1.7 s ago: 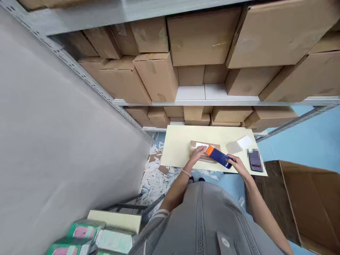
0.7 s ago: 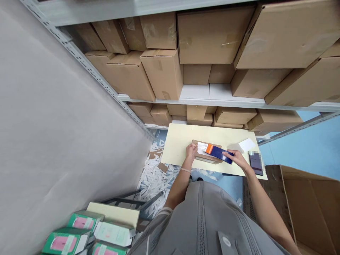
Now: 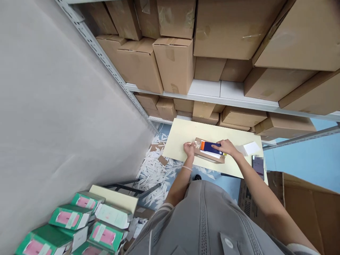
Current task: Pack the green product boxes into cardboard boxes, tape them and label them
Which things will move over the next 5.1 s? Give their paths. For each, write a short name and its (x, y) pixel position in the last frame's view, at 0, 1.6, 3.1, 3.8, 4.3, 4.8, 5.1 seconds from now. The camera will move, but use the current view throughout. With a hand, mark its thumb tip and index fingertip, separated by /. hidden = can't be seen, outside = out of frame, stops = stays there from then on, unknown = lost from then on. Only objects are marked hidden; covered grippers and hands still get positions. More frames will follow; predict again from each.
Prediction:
orange and blue tape dispenser: (211, 148) (209, 148) (249, 161) (245, 159) (241, 160) (234, 157) (234, 156)
left hand: (194, 140)/(192, 144) (192, 142)/(189, 142) (197, 144)/(196, 138) (198, 145)/(193, 139) (202, 150)/(196, 142) (204, 154)/(195, 142) (202, 152)/(194, 141)
right hand: (211, 145)/(218, 151) (208, 146)/(213, 149) (253, 168)/(244, 157) (251, 165)/(241, 156) (248, 165)/(235, 155) (237, 158)/(228, 152) (237, 159)/(231, 153)

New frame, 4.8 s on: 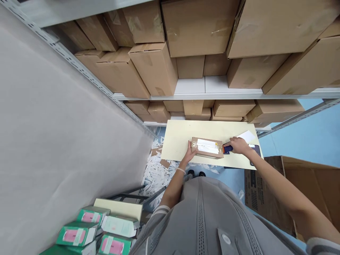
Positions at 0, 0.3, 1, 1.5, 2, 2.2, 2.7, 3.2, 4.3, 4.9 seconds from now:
small cardboard box with white labels: (207, 148) (205, 146) (189, 140) (190, 139) (194, 136) (194, 136) (194, 136) (197, 136) stops
orange and blue tape dispenser: (228, 149) (229, 148) (211, 147) (212, 146) (221, 159) (215, 161) (212, 156) (213, 147) (217, 156) (220, 150)
left hand: (199, 150)/(190, 140) (197, 149)/(189, 140) (188, 147)/(185, 135) (196, 148)/(197, 136) (200, 144)/(199, 132) unknown
right hand: (231, 149)/(222, 144) (232, 150)/(225, 145) (214, 148)/(209, 142) (214, 148)/(212, 141) (223, 161)/(223, 154) (217, 163)/(216, 155) (214, 156)/(211, 148) (214, 148)/(216, 142) (217, 156)/(218, 150) (221, 150)/(216, 143)

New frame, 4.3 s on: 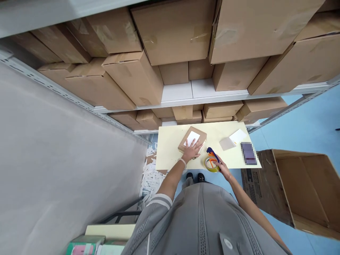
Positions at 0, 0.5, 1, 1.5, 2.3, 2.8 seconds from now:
orange and blue tape dispenser: (212, 161) (215, 154) (210, 144) (214, 151) (207, 143) hidden
right hand: (213, 161)/(213, 154) (216, 154)/(210, 147) (212, 146)/(207, 141) (213, 149)/(209, 146) (208, 146)/(206, 143) unknown

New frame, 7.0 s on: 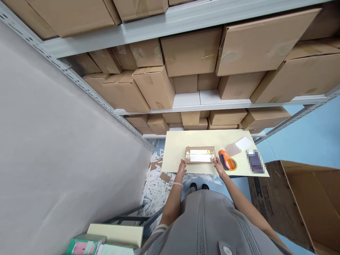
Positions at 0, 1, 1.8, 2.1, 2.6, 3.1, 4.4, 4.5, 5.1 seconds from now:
small cardboard box with white labels: (200, 154) (195, 152) (200, 157) (193, 153) (190, 154) (200, 153) stops
right hand: (214, 158)/(213, 156) (206, 159)/(204, 161) unknown

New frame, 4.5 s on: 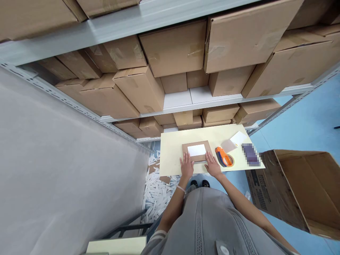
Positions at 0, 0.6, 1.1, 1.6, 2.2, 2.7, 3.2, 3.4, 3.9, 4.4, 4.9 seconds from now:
single white label: (228, 145) (228, 145) (228, 145) (228, 145) (230, 143) (228, 142) (228, 144) (228, 144) (223, 137) (212, 139) (220, 139)
folded strip of white labels: (239, 138) (239, 138) (239, 138) (239, 138) (239, 138) (239, 138) (238, 138) (238, 138) (237, 134) (231, 137) (232, 138)
left hand: (192, 162)/(190, 153) (193, 167)/(196, 156) (193, 168)/(195, 157) (199, 160)/(198, 150) (235, 144)/(224, 139) (236, 142)/(226, 138) unknown
right hand: (206, 165)/(205, 153) (206, 165)/(205, 153) (206, 166)/(205, 153) (215, 160)/(214, 149) (241, 151)/(239, 141) (234, 146)/(232, 140) (236, 146)/(232, 140) (238, 145)/(234, 139) (232, 134)/(224, 127) (224, 131)/(222, 134) (226, 132)/(223, 134)

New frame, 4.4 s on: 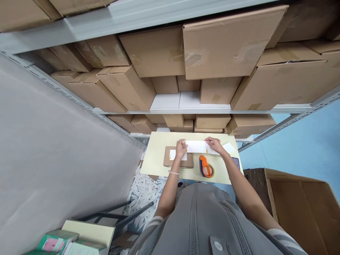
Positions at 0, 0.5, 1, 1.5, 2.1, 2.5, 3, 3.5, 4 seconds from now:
single white label: (195, 147) (204, 148) (198, 145) (192, 143) (174, 142) (152, 140) (157, 146) (166, 152) (167, 152)
folded strip of white labels: (218, 148) (219, 149) (220, 146) (226, 150) stops
left hand: (188, 145)/(187, 140) (206, 146)/(207, 147) (199, 142)/(201, 144) (191, 134)/(190, 139) (170, 146)/(167, 140) (149, 143)/(145, 138) (158, 155)/(165, 150) (163, 155)/(171, 152) (163, 154)/(171, 152)
right hand: (207, 141)/(205, 143) (208, 143)/(206, 144) (218, 139)/(215, 141) (201, 137)/(198, 136) (177, 139)/(179, 140) (156, 152)/(160, 149) (159, 154)/(165, 153) (163, 156)/(166, 155) (165, 155)/(165, 154)

